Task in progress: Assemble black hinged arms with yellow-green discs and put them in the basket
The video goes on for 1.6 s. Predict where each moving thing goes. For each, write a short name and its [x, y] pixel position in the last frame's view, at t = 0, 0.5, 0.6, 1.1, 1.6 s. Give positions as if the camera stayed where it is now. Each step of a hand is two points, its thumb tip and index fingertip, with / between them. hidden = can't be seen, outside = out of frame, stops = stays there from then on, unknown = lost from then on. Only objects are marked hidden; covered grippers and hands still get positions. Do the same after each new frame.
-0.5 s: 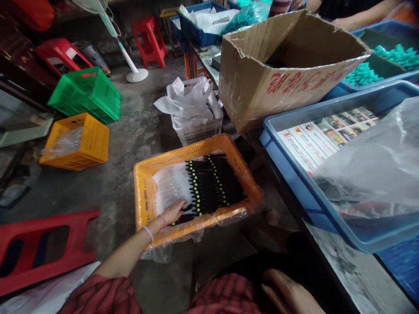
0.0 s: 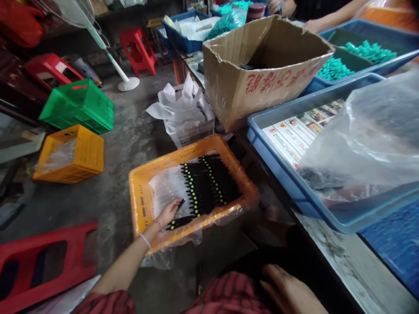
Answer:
black hinged arm with yellow-green disc: [179, 205] [174, 202] [173, 202] [180, 211] [183, 215]
left hand: [182, 204]/[182, 201] [178, 202]/[178, 198] [178, 202]/[177, 199] [185, 209]/[185, 207] [187, 212]/[185, 212]

